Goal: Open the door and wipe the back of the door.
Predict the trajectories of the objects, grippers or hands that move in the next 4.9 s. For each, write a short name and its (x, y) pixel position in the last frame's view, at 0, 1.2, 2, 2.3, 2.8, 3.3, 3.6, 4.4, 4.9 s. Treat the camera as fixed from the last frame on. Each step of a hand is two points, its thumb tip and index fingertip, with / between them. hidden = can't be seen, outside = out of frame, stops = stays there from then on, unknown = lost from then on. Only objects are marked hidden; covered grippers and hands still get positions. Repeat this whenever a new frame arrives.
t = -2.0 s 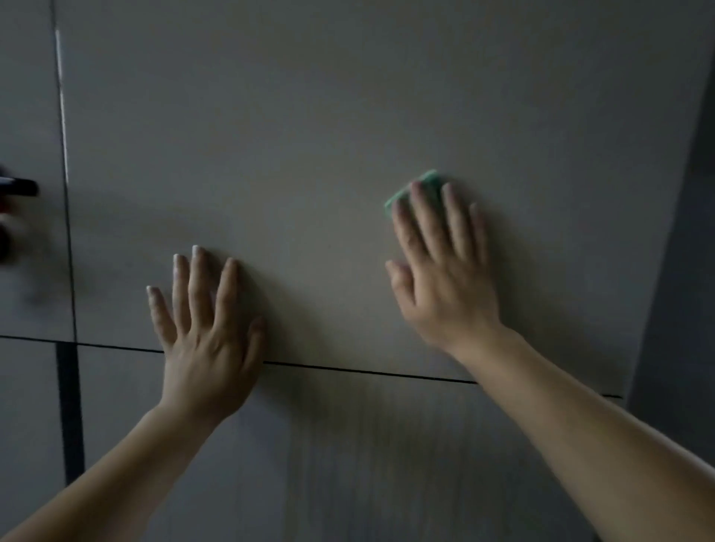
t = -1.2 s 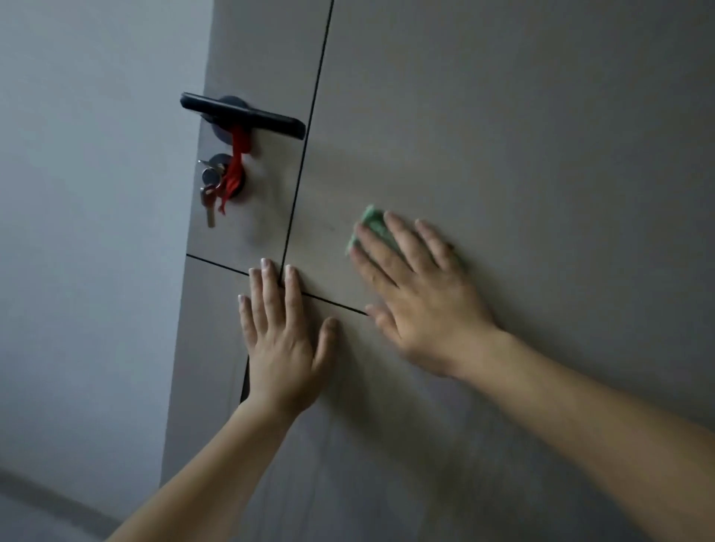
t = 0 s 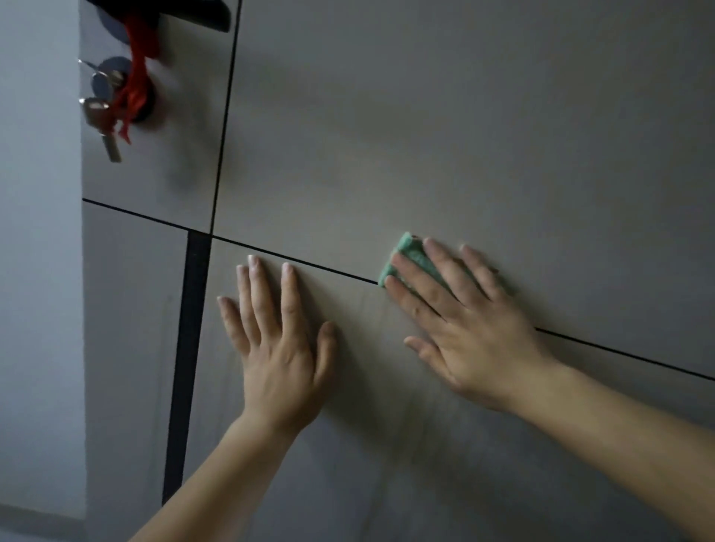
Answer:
green cleaning cloth: (419, 265) (246, 259) (162, 270) (136, 271) (277, 267) (407, 313) (352, 304) (221, 368) (215, 371)
left hand: (324, 320)/(284, 265) (237, 360)/(190, 319) (210, 381)/(156, 346) (212, 397)/(165, 360) (285, 409)/(248, 363) (315, 419)/(272, 380) (308, 433)/(272, 385) (248, 446)/(194, 415) (233, 445)/(195, 403)
right hand: (409, 327)/(397, 265) (252, 314)/(222, 261) (189, 323)/(144, 283) (159, 322)/(124, 284) (289, 330)/(261, 272) (402, 369)/(388, 313) (343, 362)/(326, 302) (243, 422)/(215, 378) (251, 415)/(222, 369)

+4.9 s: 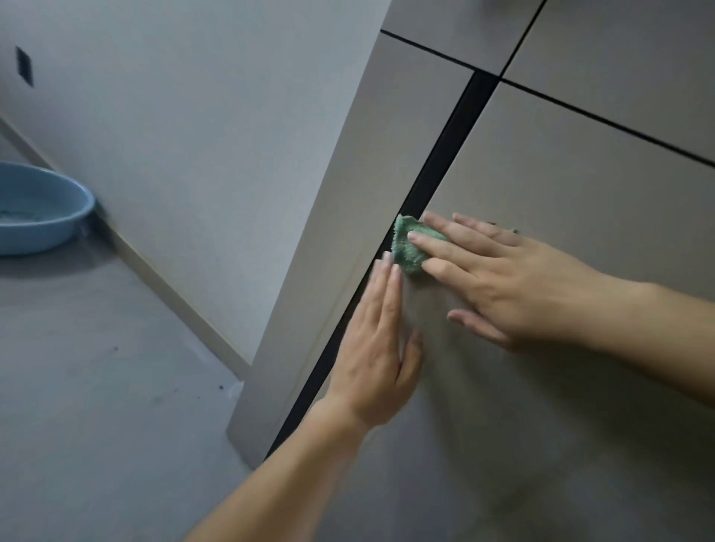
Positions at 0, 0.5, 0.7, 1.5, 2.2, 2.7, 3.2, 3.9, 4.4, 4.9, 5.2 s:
green cleaning cloth: (427, 242) (425, 223) (369, 231) hidden hidden (548, 195) (397, 258) hidden hidden (515, 309) (711, 344)
left hand: (416, 325)/(395, 268) (453, 241)/(422, 197) (394, 248)/(376, 210) (405, 296)/(374, 250) (502, 263)/(489, 197) (567, 247)/(568, 171) (420, 289)/(405, 234) (341, 328)/(322, 286) (354, 337)/(331, 294) (525, 355)/(533, 292) (701, 400)/outside
right hand: (448, 301)/(430, 246) (534, 341)/(512, 286) (510, 347)/(494, 294) (503, 354)/(495, 300) (619, 417)/(613, 347) outside (561, 417)/(561, 349) (444, 403)/(439, 348) (479, 429)/(471, 371) (650, 509)/(638, 435) outside

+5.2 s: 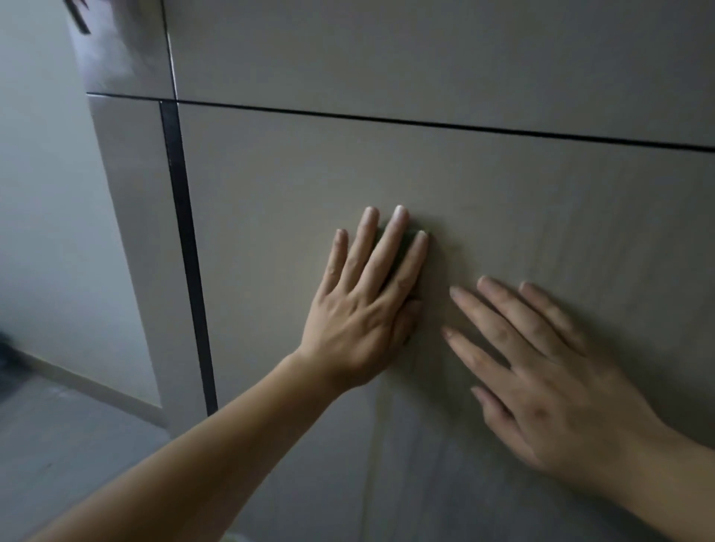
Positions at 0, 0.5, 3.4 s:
green cleaning cloth: (398, 246) (375, 191) (333, 421)
left hand: (414, 292)/(409, 228) (395, 239)/(383, 171) (354, 455)/(340, 410)
right hand: (478, 373)/(458, 319) (491, 382)/(471, 323) (409, 479)/(380, 430)

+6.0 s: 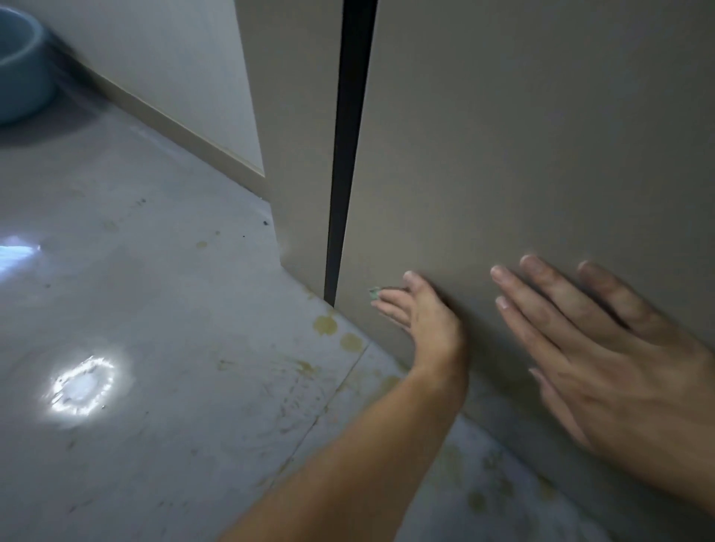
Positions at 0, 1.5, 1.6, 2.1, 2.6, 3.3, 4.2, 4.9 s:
green cleaning cloth: (382, 297) (557, 128) outside hidden hidden hidden hidden outside
left hand: (399, 277)/(374, 287) (657, 229)/(548, 132) outside unknown
right hand: (547, 346)/(522, 269) outside outside unknown

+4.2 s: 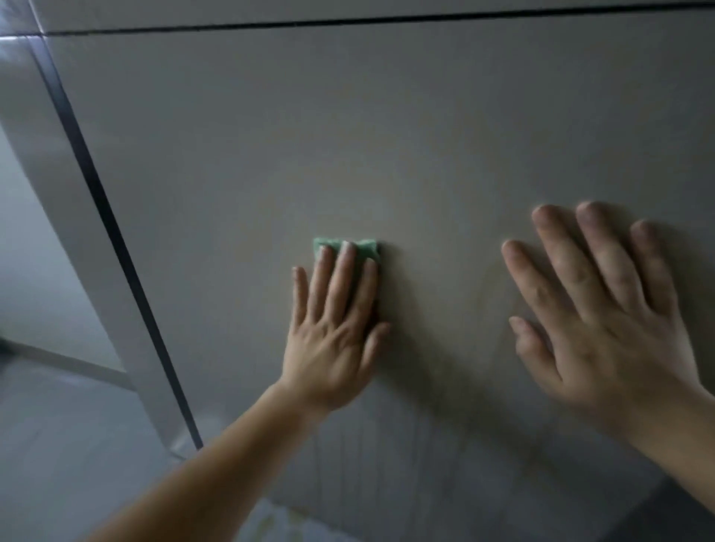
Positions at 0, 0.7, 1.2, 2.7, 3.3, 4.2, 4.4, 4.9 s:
green cleaning cloth: (346, 255) (388, 341) (396, 377) hidden (315, 495) (586, 153) (618, 148) (567, 103)
left hand: (380, 315)/(365, 254) (423, 394)/(407, 338) (407, 421)/(408, 382) unknown
right hand: (519, 306)/(524, 232) (464, 359)/(458, 297) (441, 391)/(427, 337) unknown

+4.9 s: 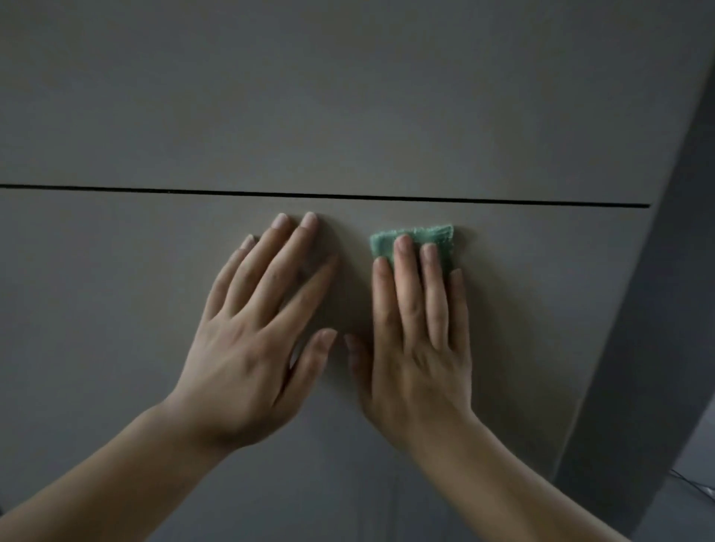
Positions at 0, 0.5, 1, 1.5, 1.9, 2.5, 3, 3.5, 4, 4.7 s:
green cleaning cloth: (413, 249) (503, 232) (536, 235) (607, 284) (597, 353) (460, 422) (488, 452) (535, 491) (518, 475) hidden
left hand: (323, 317)/(322, 257) (264, 325)/(283, 260) (263, 338)/(279, 247) (318, 371)/(340, 290) (321, 400)/(351, 327) (332, 435)/(361, 365) (342, 444)/(365, 372) (335, 443)/(364, 378) (345, 480)/(375, 416) (353, 520)/(383, 458)
right hand: (355, 321)/(400, 252) (419, 290)/(488, 233) (457, 250)/(547, 223) (533, 294)/(614, 269) (527, 352)/(601, 341) (388, 448)/(447, 419) (422, 465)/(482, 444) (475, 471)/(542, 476) (451, 473)/(514, 469) outside

